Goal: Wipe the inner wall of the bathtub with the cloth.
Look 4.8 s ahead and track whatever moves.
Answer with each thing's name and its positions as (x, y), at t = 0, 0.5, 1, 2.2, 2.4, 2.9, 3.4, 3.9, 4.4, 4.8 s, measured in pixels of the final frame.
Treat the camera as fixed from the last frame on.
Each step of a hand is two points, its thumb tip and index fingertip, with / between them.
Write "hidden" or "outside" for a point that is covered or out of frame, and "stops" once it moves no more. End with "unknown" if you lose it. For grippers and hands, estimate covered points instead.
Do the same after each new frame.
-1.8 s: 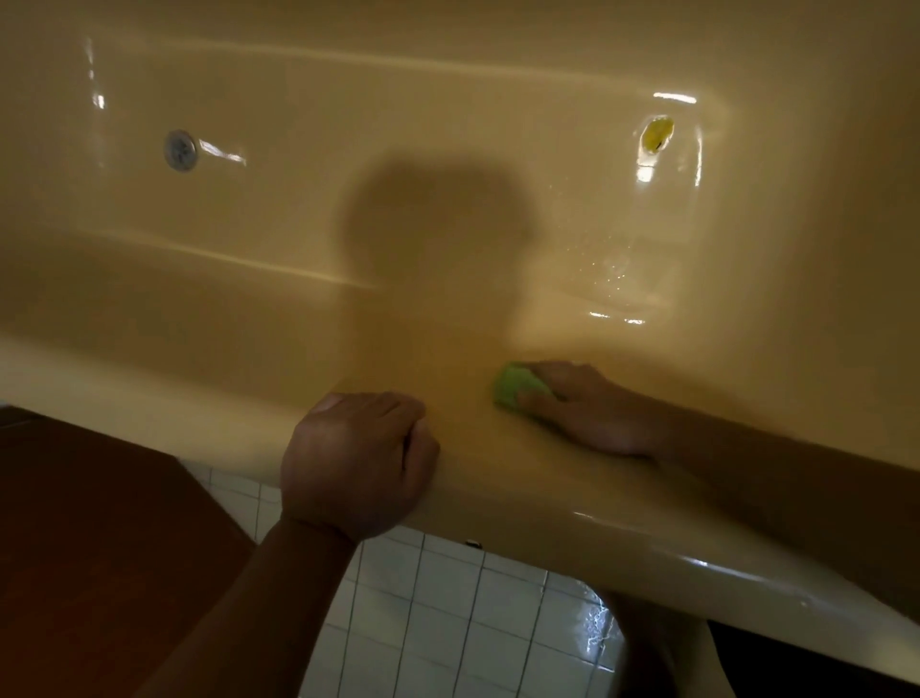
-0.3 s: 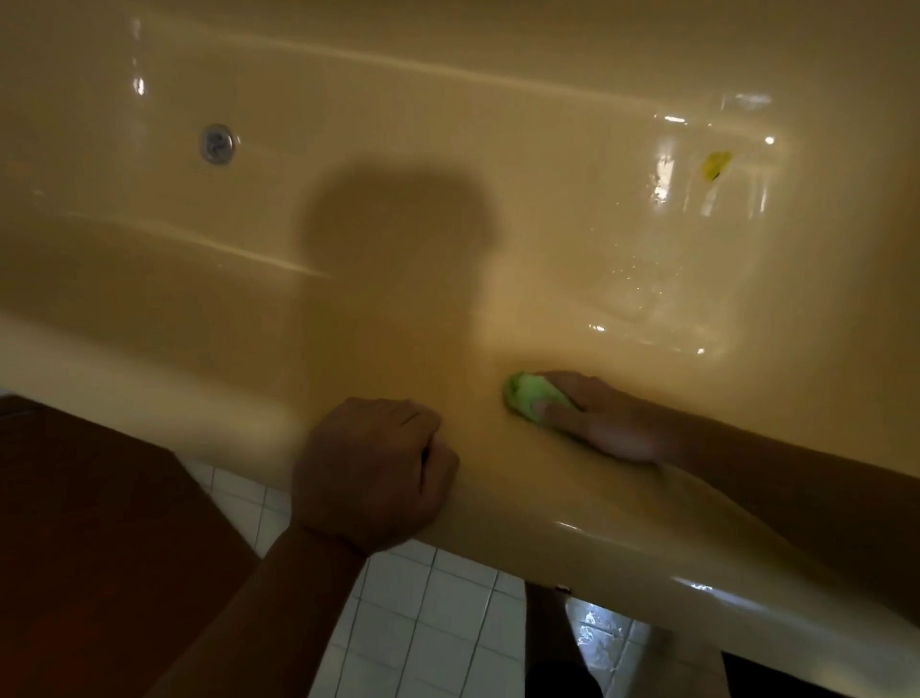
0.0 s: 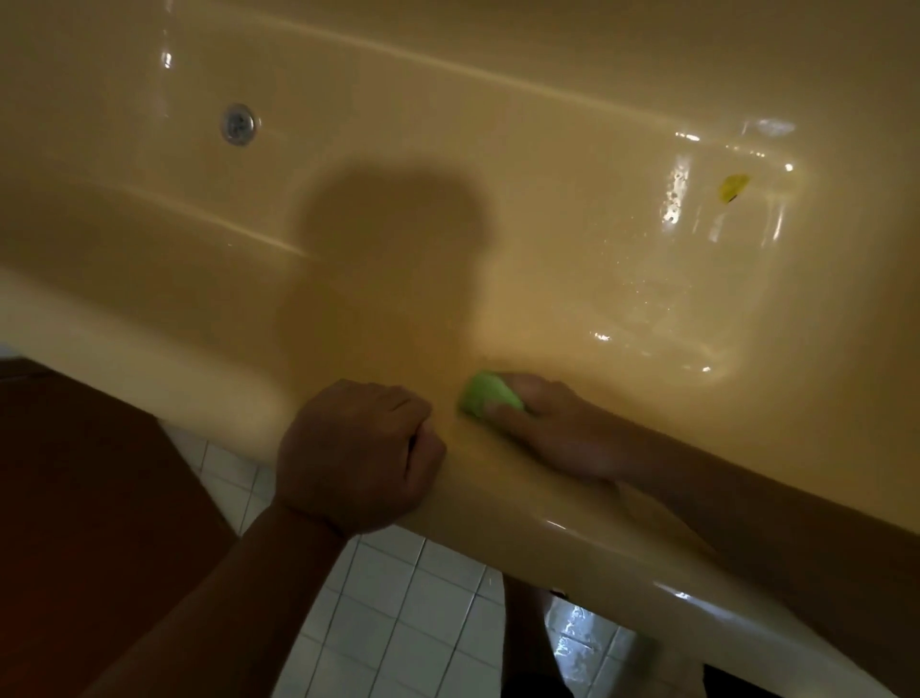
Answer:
green cleaning cloth: (490, 394) (509, 356) (498, 361) (499, 411) (587, 377) (428, 371) (354, 398) (398, 351) (443, 330) (355, 352)
left hand: (424, 411)/(410, 428) (395, 401)/(383, 419) (369, 390)/(360, 408) (337, 378)/(322, 402) (333, 371)/(321, 394) (329, 370)/(318, 392) (294, 356)/(284, 381) (264, 344)/(261, 370) (251, 335)/(249, 361) (238, 327)/(237, 357)
right hand: (485, 401)/(478, 382) (501, 363)/(515, 347) (480, 366)/(489, 353) (506, 422)/(489, 403) (571, 379)/(593, 372) (419, 380)/(415, 368) (349, 421)/(347, 387) (381, 353)/(397, 339) (429, 333)/(454, 324) (344, 354)/(351, 350)

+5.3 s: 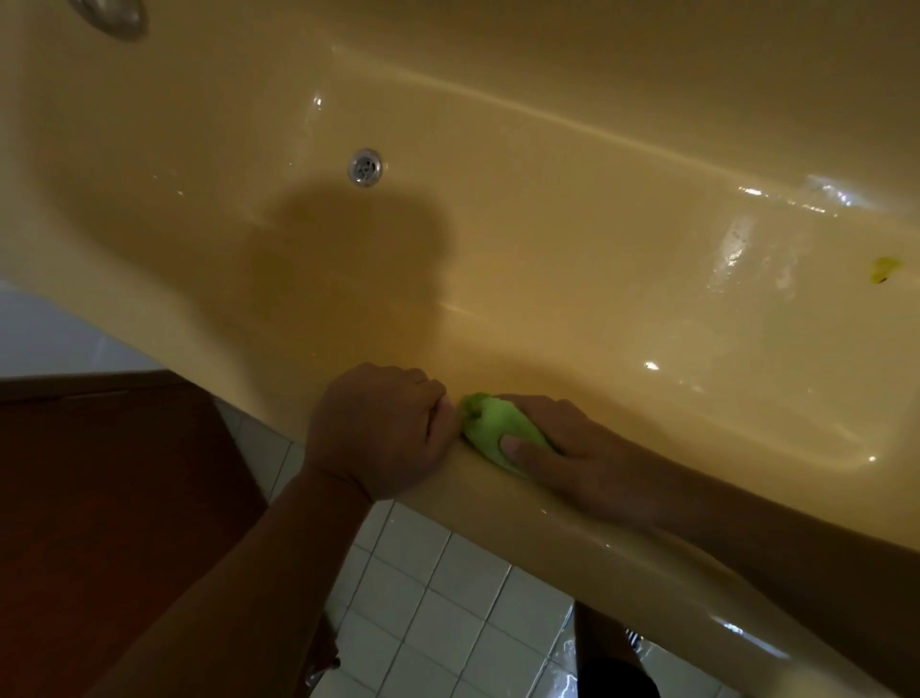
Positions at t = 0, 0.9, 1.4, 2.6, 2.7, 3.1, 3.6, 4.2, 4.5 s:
green cleaning cloth: (502, 429) (531, 371) (516, 366) (486, 351) (480, 347) (449, 364) (431, 383) (382, 344) (432, 340)
left hand: (446, 390)/(422, 415) (414, 373)/(393, 402) (399, 361)/(380, 394) (366, 342)/(345, 377) (366, 340)/(344, 373) (363, 346)/(341, 374) (368, 377)/(368, 380) (331, 366)/(317, 356) (314, 347)/(303, 347)
right hand: (503, 441)/(478, 404) (521, 373)/(542, 362) (504, 369)/(515, 360) (472, 354)/(482, 348) (473, 349)/(482, 341) (448, 366)/(434, 363) (419, 384)/(414, 370) (370, 342)/(380, 334) (416, 340)/(432, 335)

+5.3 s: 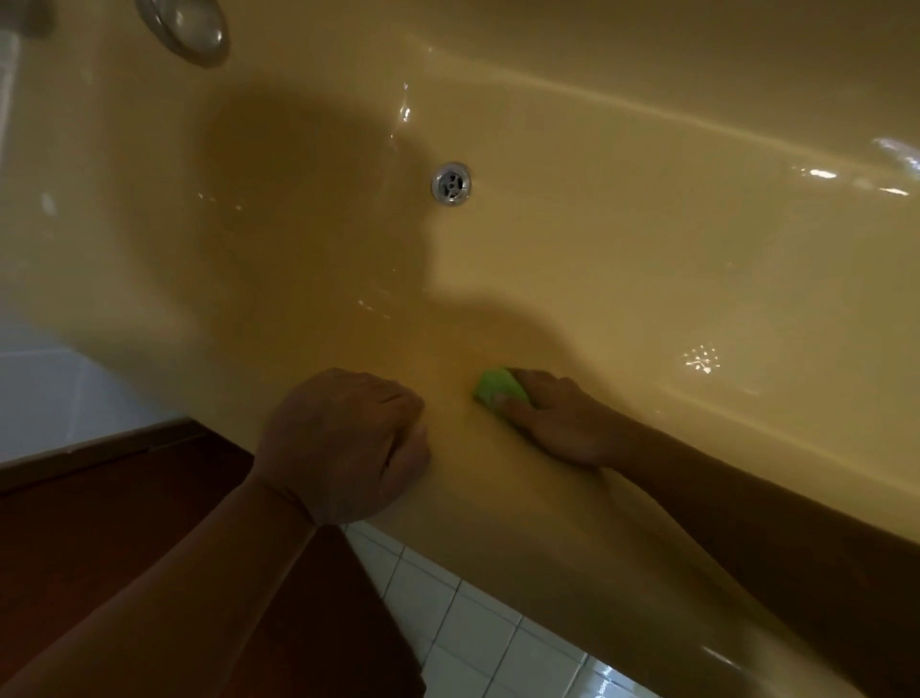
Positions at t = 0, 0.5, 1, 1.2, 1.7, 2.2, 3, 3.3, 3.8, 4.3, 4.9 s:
green cleaning cloth: (500, 389) (519, 364) (472, 354) (437, 347) (475, 337) (401, 341) (411, 310) (250, 319) (231, 293) (326, 265) (359, 261)
left hand: (423, 416)/(401, 423) (377, 395)/(360, 405) (324, 363)/(315, 376) (306, 355)/(306, 365) (275, 336)/(278, 352) (245, 313)/(240, 339) (191, 279)/(204, 298) (176, 264)/(189, 286) (154, 238)/(175, 256) (150, 215)/(168, 233) (141, 187)/(153, 208)
right hand: (493, 391)/(500, 365) (508, 367)/(529, 351) (461, 358)/(476, 344) (424, 347)/(448, 334) (456, 337)/(484, 328) (383, 340)/(400, 336) (391, 312)/(431, 305) (240, 328)/(250, 305) (229, 293)/(238, 269) (309, 266)/(346, 266) (340, 259)/(376, 255)

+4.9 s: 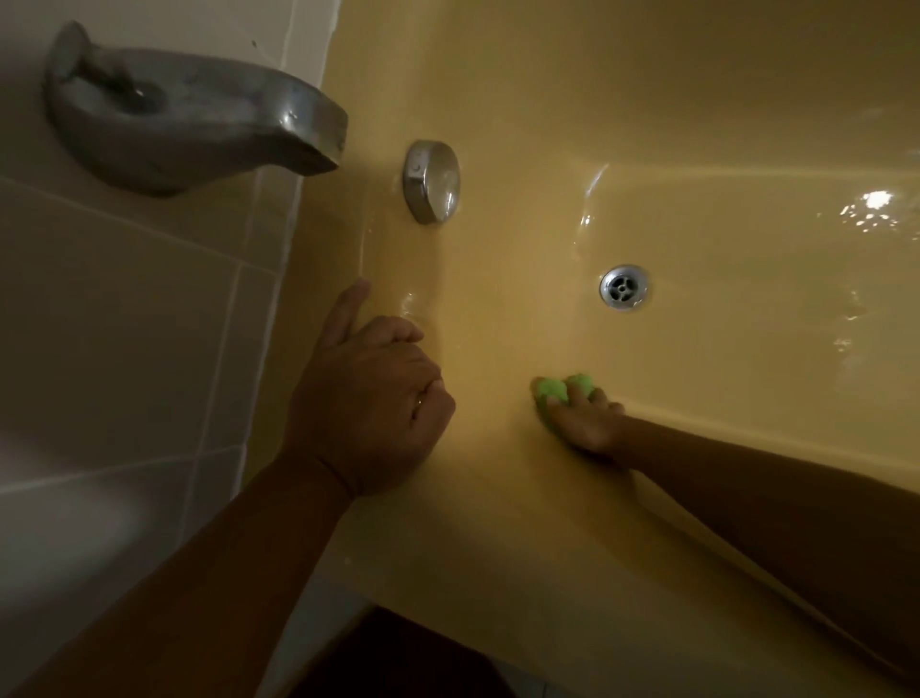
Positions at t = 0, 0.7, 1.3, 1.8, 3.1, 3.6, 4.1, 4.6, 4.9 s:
green cleaning cloth: (561, 390) (498, 346) (495, 310) (463, 282) (471, 171) (486, 169) (578, 241) (493, 90) (571, 213)
left hand: (431, 376)/(423, 393) (433, 327)/(431, 264) (412, 268)/(423, 219) (414, 204)/(433, 171) (440, 136)/(453, 99) (444, 119)/(451, 77) (439, 77)/(433, 13) (442, 61)/(439, 3) (447, 62)/(441, 1)
right hand: (548, 394)/(568, 378) (484, 334)/(510, 330) (491, 300)/(516, 305) (455, 283)/(467, 259) (471, 170)/(480, 135) (498, 137)/(504, 140) (560, 247)/(594, 234) (486, 87)/(522, 55) (557, 207)/(595, 217)

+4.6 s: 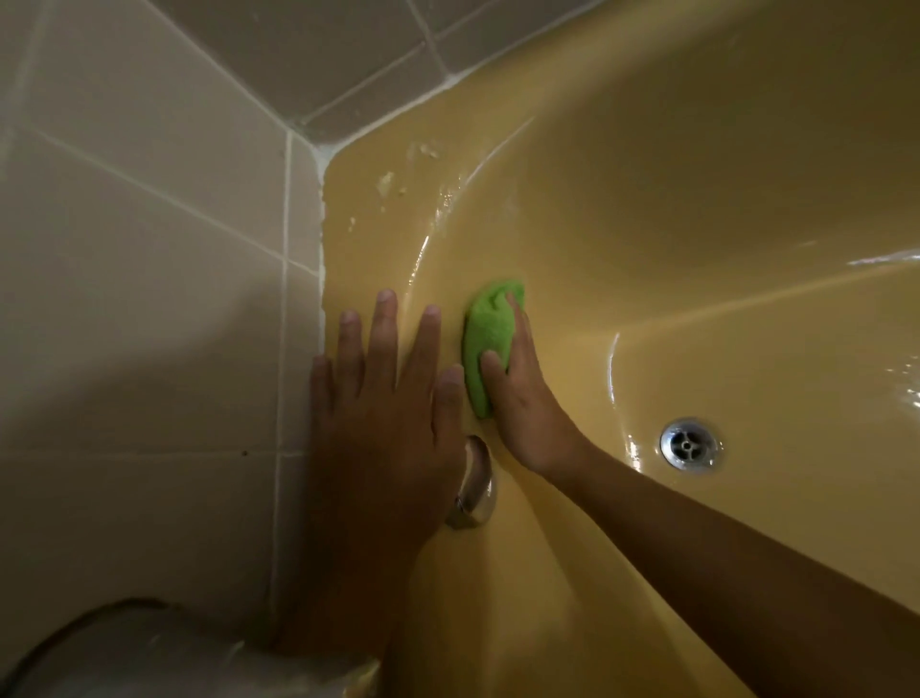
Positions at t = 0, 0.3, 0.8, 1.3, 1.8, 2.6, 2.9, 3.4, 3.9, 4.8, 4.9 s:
green cleaning cloth: (490, 340) (597, 386) (492, 225) (663, 361) outside hidden hidden (786, 310) (557, 189) (609, 287) (608, 251)
left hand: (441, 372)/(419, 312) (446, 370)/(421, 310) (442, 368)/(422, 313) (486, 377)/(517, 390) outside unknown
right hand: (484, 345)/(506, 297) (581, 388)/(622, 381) (485, 204)/(526, 206) (625, 371)/(625, 230) unknown

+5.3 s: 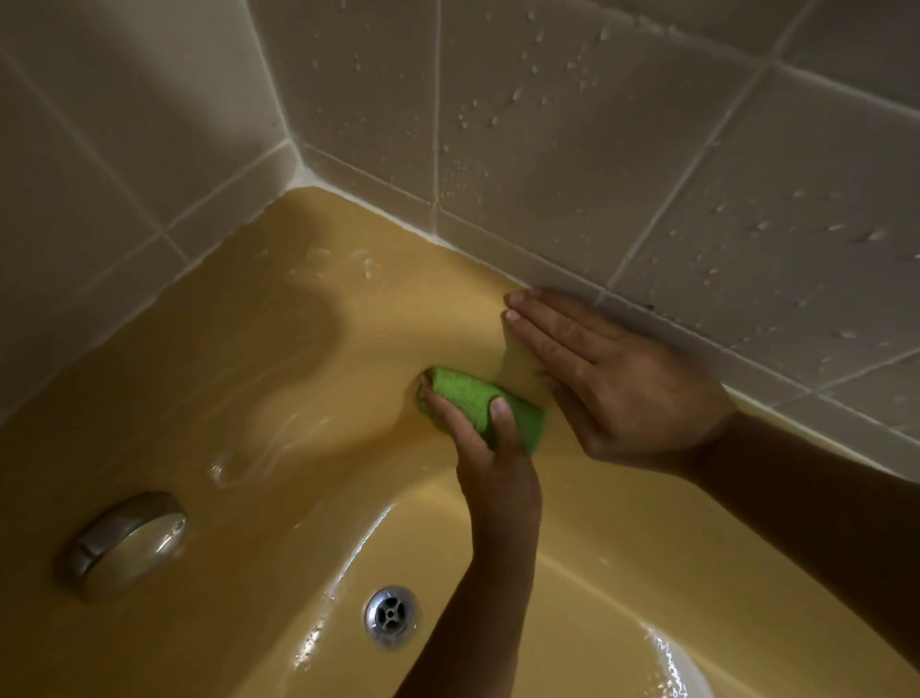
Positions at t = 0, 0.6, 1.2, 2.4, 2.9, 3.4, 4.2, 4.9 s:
green cleaning cloth: (482, 406) (486, 444) (528, 454) (547, 484) (642, 479) (614, 508) (749, 513) (630, 546)
left hand: (495, 407)/(430, 384) (492, 435)/(445, 417) (539, 445)/(480, 424) (557, 490)/(504, 467) (653, 467)/(578, 430) (631, 509)/(566, 485) (797, 513)/(684, 459) (639, 545)/(602, 520)
right hand: (552, 373)/(521, 303) (567, 389)/(538, 324) (638, 421)/(596, 351) (709, 460)/(680, 389) (763, 478)/(738, 413) (813, 518)/(805, 452) (887, 553)/(866, 480) (880, 551)/(865, 478)

